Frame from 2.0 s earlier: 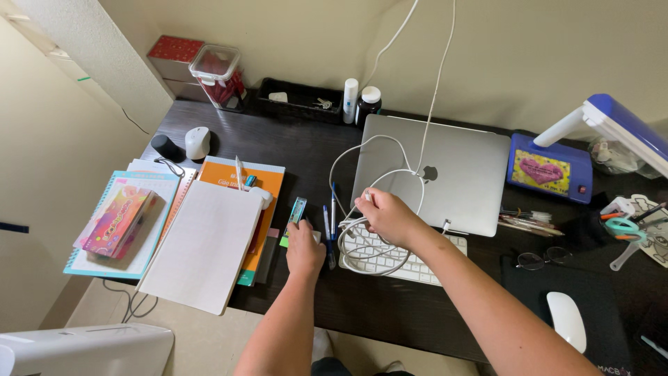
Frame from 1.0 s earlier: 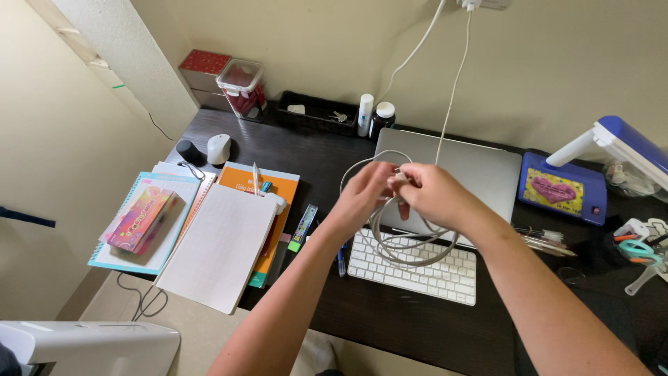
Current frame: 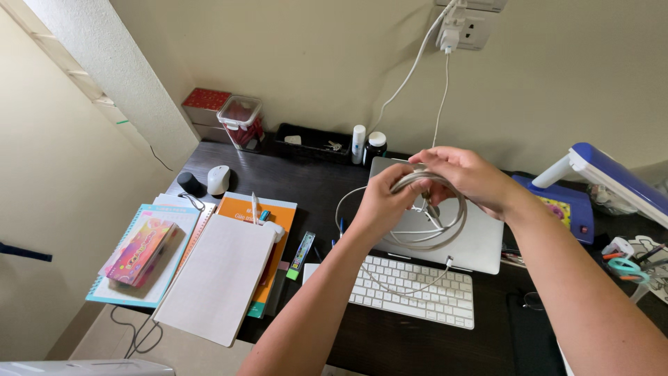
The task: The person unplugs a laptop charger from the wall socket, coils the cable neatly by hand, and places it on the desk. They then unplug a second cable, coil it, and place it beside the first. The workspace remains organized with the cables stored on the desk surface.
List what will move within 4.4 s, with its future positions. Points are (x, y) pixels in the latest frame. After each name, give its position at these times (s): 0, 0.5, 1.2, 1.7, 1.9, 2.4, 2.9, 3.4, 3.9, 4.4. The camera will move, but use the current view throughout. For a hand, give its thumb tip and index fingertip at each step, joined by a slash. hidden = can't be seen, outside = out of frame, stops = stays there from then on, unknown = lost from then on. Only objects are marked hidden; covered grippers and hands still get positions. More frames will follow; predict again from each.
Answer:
white charging cable: (426, 207) (398, 190) (387, 191) (364, 123) (387, 106) (467, 78) (465, 111) (451, 165) (479, 133) (456, 168)
left hand: (426, 178)/(422, 179) (367, 157)/(380, 160) (357, 167)/(373, 168) (334, 89)/(352, 94) (361, 64)/(379, 74) (474, 34)/(474, 40) (491, 81)/(467, 71) (469, 149)/(473, 99) (492, 106)/(477, 109) (499, 115)/(484, 101)
right hand: (425, 158)/(411, 166) (428, 223)/(416, 219) (545, 145)/(516, 155) (555, 174)/(529, 184) (519, 196)/(502, 206) (439, 209)/(433, 224) (426, 212)/(430, 218) (483, 130)/(488, 108) (540, 121)/(535, 125) (486, 120)/(484, 142)

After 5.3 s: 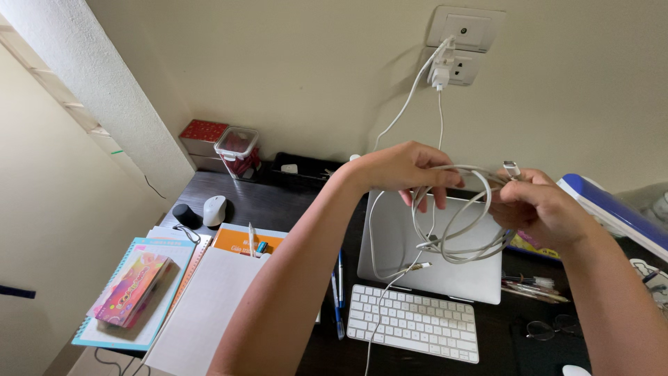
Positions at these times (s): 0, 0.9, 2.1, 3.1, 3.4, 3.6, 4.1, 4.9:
white charging cable: (459, 212) (477, 178) (457, 231) (496, 230) (469, 219) (464, 214) (438, 229) (456, 246)
left hand: (458, 181)/(451, 190) (436, 124)/(421, 158) (439, 150)/(434, 155) (468, 207)/(457, 214) (460, 177)/(445, 188) (461, 177)/(450, 184) (452, 202)/(442, 198) (447, 212)/(424, 185)
right hand: (502, 194)/(511, 202) (494, 170)/(500, 179) (451, 219)/(478, 217) (606, 181)/(504, 189) (521, 223)/(479, 165) (497, 222)/(467, 181) (552, 175)/(509, 169) (498, 200)/(489, 230)

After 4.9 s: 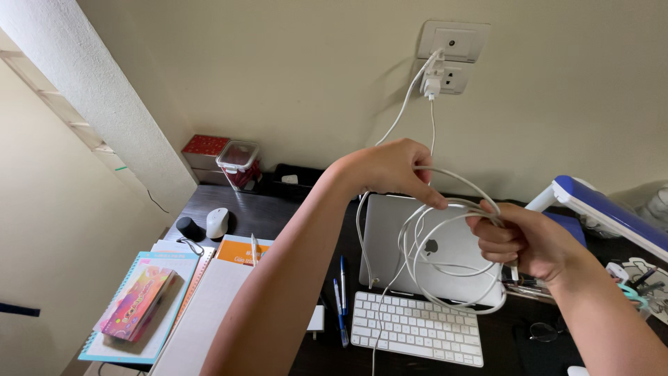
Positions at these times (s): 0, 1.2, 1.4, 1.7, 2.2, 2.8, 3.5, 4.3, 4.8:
white charging cable: (451, 245) (450, 217) (438, 222) (425, 223) (403, 229) (382, 239) (387, 241) (398, 235) (390, 226)
left hand: (440, 212)/(418, 187) (406, 190)/(404, 186) (406, 192)/(400, 195) (424, 205)/(406, 206) (411, 153)/(414, 180) (413, 138)/(420, 165) (440, 151)/(444, 154) (417, 194)/(387, 213) (391, 152)/(365, 174)
right hand: (489, 200)/(481, 229) (452, 184)/(427, 185) (444, 182)/(425, 182) (435, 182)/(415, 182) (420, 217)/(418, 233) (406, 180)/(421, 153) (379, 204)/(377, 215) (390, 208)/(403, 203) (400, 203)/(406, 200)

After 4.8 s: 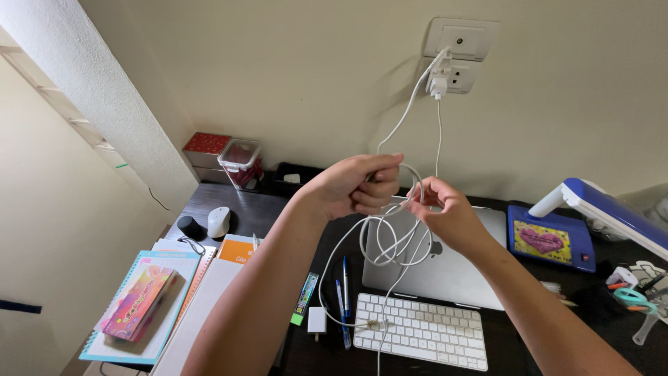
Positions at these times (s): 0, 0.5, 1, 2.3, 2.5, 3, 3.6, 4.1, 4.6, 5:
white charging cable: (395, 228) (394, 209) (430, 192) (397, 205) (394, 212) (387, 217) (375, 230) (388, 221) (395, 225) (408, 240)
left hand: (396, 153)/(370, 175) (377, 91)/(370, 134) (302, 47)/(308, 92) (363, 141)/(338, 164) (365, 150)/(336, 167) (364, 182)/(334, 190) (396, 186)/(383, 212) (391, 188)/(379, 200) (349, 167)/(355, 172) (369, 198)/(375, 204)
right hand: (404, 204)/(411, 201) (410, 204)/(406, 212) (485, 208)/(475, 208) (429, 213)/(414, 197) (428, 210)/(418, 198) (423, 212)/(412, 190) (390, 209)/(390, 214) (396, 200)/(400, 209) (475, 183)/(467, 187) (567, 143)/(553, 151)

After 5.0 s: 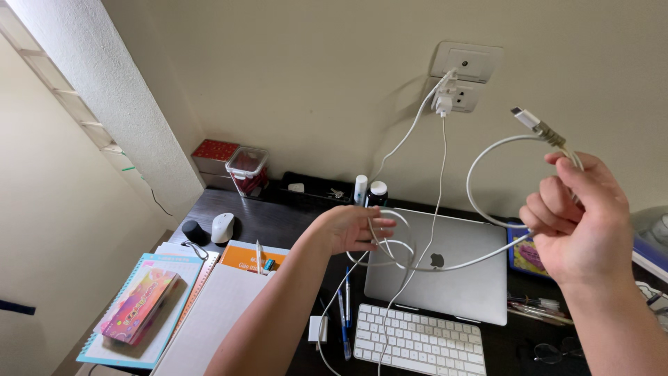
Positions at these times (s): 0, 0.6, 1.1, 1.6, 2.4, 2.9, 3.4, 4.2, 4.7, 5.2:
white charging cable: (412, 249) (398, 246) (394, 249) (393, 245) (399, 224) (413, 249) (428, 234) (434, 234) (426, 217) (422, 219)
left hand: (375, 208)/(380, 214) (361, 181)/(371, 179) (383, 173)/(390, 169) (388, 170)/(394, 163) (347, 175)/(350, 167) (369, 190)/(376, 207) (413, 179)/(424, 195) (439, 162)/(430, 195) (388, 144)/(376, 175) (420, 138)/(408, 169)
right hand: (568, 162)/(554, 169) (516, 206)/(501, 211) (410, 267)/(409, 271) (406, 260)/(402, 265) (422, 248)/(422, 250) (453, 211)/(439, 224) (461, 191)/(448, 199) (446, 229)/(424, 225) (466, 233)/(453, 242) (418, 263)/(417, 247)

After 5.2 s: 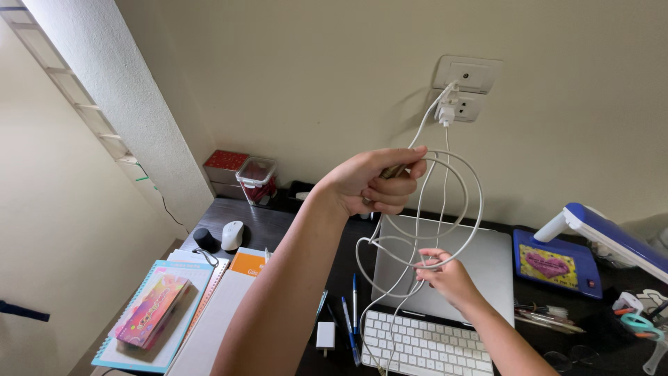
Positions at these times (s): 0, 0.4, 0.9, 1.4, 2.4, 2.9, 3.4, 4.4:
white charging cable: (423, 225) (428, 210) (431, 198) (449, 203) (441, 203) (435, 202) (418, 229) (424, 264)
left hand: (418, 145)/(406, 174) (415, 123)/(395, 159) (373, 92)/(365, 134) (422, 86)/(403, 131) (430, 118)/(406, 155) (410, 132)/(390, 162) (434, 161)/(414, 185) (454, 227)/(447, 245)
right hand: (420, 270)/(419, 254) (434, 245)/(427, 237) (459, 283)/(452, 286) (454, 282)/(463, 279) (459, 233)/(452, 245) (595, 207)/(563, 223) (517, 258)/(513, 285) (455, 234)/(450, 230)

